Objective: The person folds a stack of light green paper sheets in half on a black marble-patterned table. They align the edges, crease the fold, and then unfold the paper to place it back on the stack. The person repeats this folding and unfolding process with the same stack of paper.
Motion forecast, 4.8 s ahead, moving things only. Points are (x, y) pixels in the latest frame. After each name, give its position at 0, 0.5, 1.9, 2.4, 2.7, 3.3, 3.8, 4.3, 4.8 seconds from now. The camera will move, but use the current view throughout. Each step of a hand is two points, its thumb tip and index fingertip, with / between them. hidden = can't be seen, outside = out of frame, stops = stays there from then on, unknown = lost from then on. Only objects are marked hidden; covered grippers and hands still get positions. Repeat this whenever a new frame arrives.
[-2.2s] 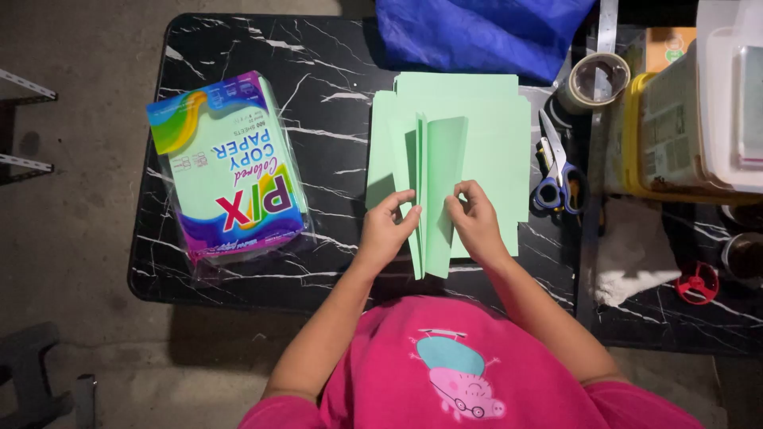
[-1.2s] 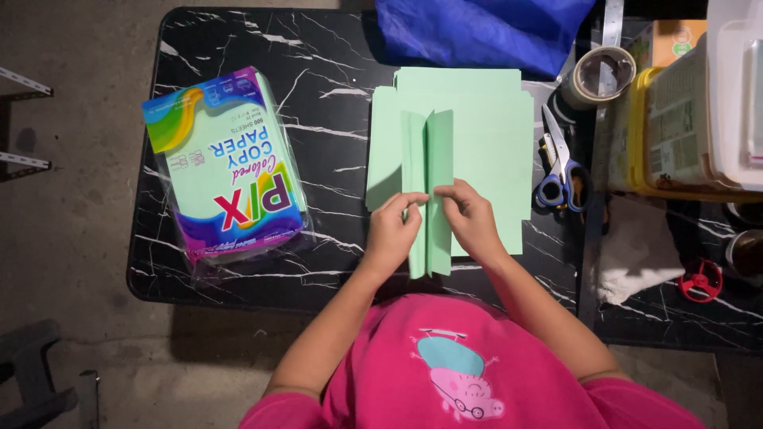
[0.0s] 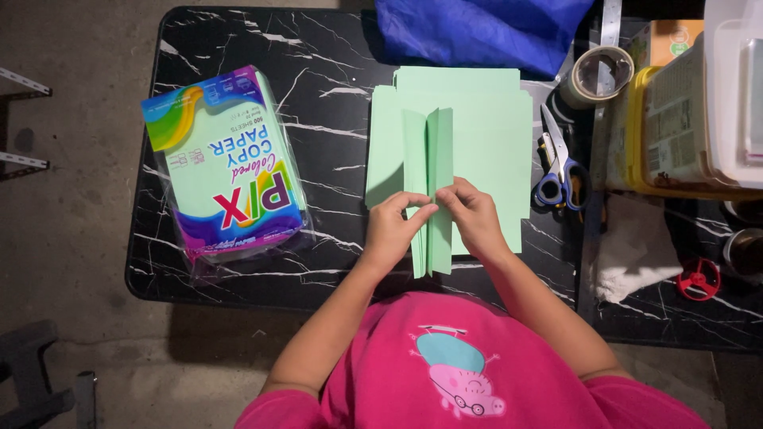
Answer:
left hand: (434, 208)/(426, 201) (433, 209)/(428, 201) (428, 204)/(425, 198) (423, 203)/(428, 193) (438, 211)/(427, 205) (429, 205)/(426, 204) (409, 197)/(416, 177) (409, 197)/(414, 172) (420, 200)/(420, 170)
right hand: (441, 193)/(436, 201) (441, 195)/(436, 200) (441, 201)/(435, 197) (436, 200)/(434, 196) (445, 191)/(438, 199) (442, 197)/(439, 200) (449, 192)/(448, 194) (450, 191)/(454, 176) (437, 197)/(435, 195)

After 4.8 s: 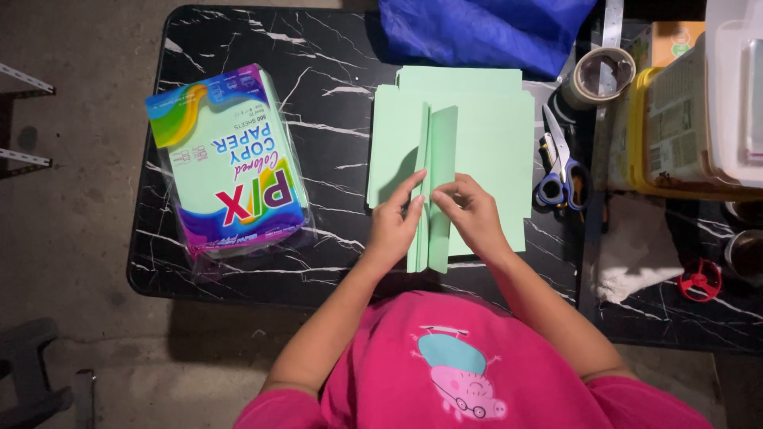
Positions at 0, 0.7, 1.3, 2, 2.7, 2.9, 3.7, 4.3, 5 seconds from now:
right hand: (438, 196)/(436, 195) (441, 194)/(438, 198) (448, 201)/(435, 188) (436, 195)/(436, 193) (445, 194)/(445, 184) (452, 200)/(442, 174) (446, 192)/(446, 187) (430, 195)/(433, 190) (442, 194)/(441, 193)

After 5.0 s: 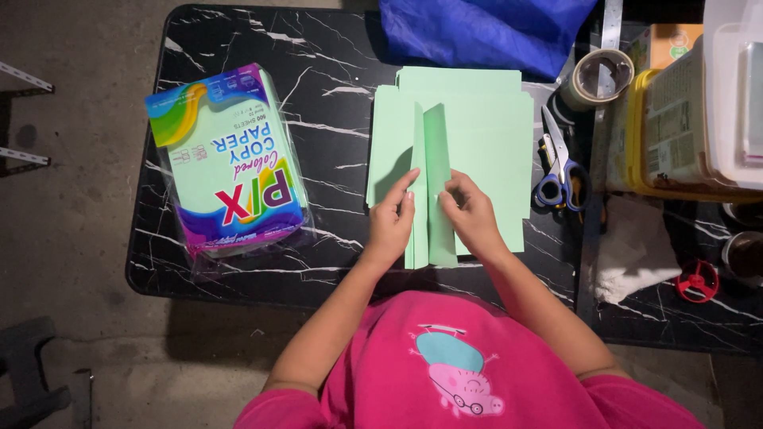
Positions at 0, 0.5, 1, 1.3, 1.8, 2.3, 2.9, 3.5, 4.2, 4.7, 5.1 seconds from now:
right hand: (443, 194)/(442, 194) (437, 195)/(432, 188) (429, 187)/(433, 177) (428, 186)/(431, 177) (427, 187)/(431, 180) (429, 187)/(431, 181) (448, 186)/(451, 179) (427, 191)/(430, 186) (442, 192)/(446, 166) (423, 193)/(427, 187) (431, 191)/(430, 188)

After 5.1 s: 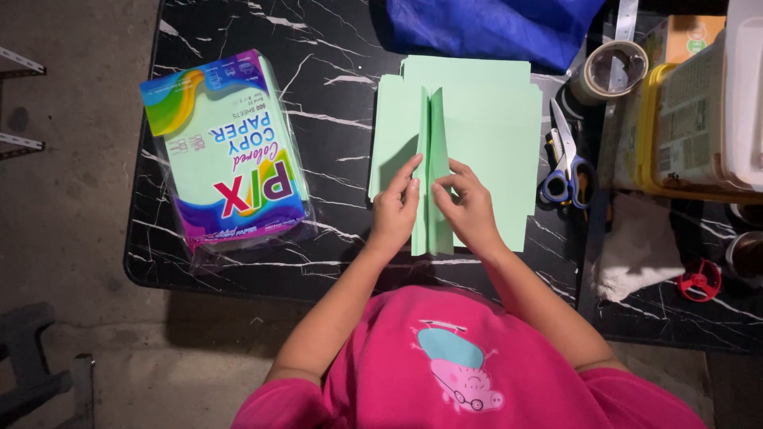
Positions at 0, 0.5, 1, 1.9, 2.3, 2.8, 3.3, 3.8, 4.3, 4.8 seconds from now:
stack of light green paper sheets: (439, 168) (446, 166) (480, 152) (570, 138) (539, 105) (514, 76) (504, 101) (490, 83) (474, 133) (484, 51)
loose light green paper sheet: hidden hidden (393, 141) (286, 144) stops
left hand: (416, 182)/(417, 154) (428, 188)/(432, 171) (357, 143)/(370, 127) (278, 175)/(242, 161) (437, 150)/(442, 119) (430, 109)/(435, 96) (446, 109)/(443, 97) (435, 100)/(425, 94) (420, 132)/(410, 115) (458, 152)/(446, 120)
right hand: (435, 188)/(434, 185) (442, 198)/(454, 168) (519, 176)/(502, 165) (637, 145)/(627, 119) (603, 132)/(598, 98) (585, 90)/(591, 74) (538, 121)/(542, 111) (543, 116)/(548, 103) (525, 148)/(539, 138) (496, 154)/(519, 125)

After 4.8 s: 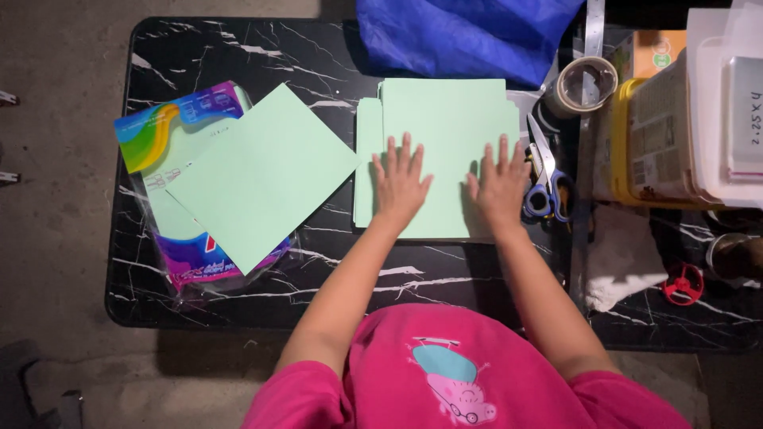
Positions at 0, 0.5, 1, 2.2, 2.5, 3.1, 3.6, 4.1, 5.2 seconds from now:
loose light green paper sheet: (263, 175) (263, 175) (304, 172) (423, 146) (425, 148) (425, 151) (421, 158) (417, 160) hidden
batch of light green paper sheets: hidden hidden hidden hidden hidden hidden (258, 295) (229, 308) (427, 147)
PIX colored copy paper pack: (200, 185) (200, 185) (200, 185) (209, 167) (200, 175) (207, 171) (220, 172) stops
left hand: (432, 174)/(419, 143) (373, 174)/(370, 151) (334, 212)/(333, 191) (239, 241)/(237, 231) (224, 233)/(209, 223) (257, 235)/(238, 221) (269, 331)/(267, 310) (126, 395)/(89, 335) (331, 169)/(329, 152)
right hand: (470, 174)/(489, 146) (460, 179)/(477, 151) (394, 121)/(372, 148) (490, 140)/(487, 127) (492, 142)/(488, 130) (490, 144)/(486, 131) (483, 147)/(479, 140) (477, 148)/(471, 138) (501, 167)/(497, 155)

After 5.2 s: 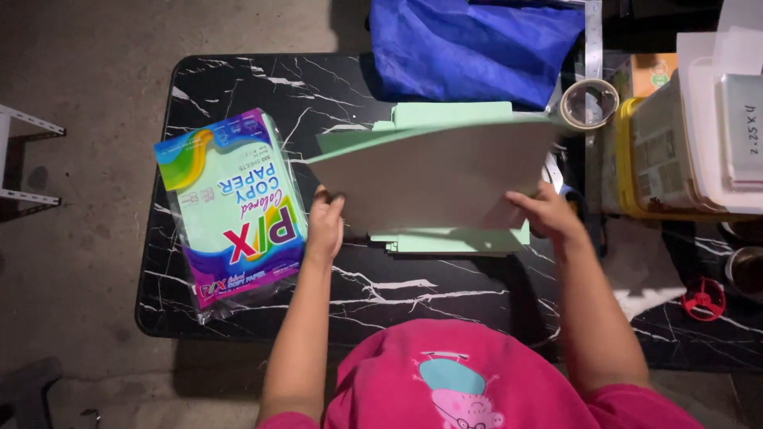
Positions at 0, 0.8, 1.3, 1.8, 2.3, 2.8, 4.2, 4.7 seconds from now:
batch of light green paper sheets: (435, 176) (456, 194) (463, 176) (441, 211) (447, 204) stops
left hand: (342, 199)/(339, 182) (372, 188)/(362, 173) (380, 185)/(370, 184) (375, 211)/(372, 202) (422, 216)/(427, 192) (439, 223)/(427, 195) (427, 219)/(413, 190) (430, 219)/(417, 188)
right hand: (510, 195)/(506, 184) (514, 202)/(520, 188) (522, 191)/(524, 183) (507, 202)/(521, 185) (443, 198)/(436, 202) (443, 203)/(440, 207) (442, 202)/(439, 204) (449, 208)/(442, 193)

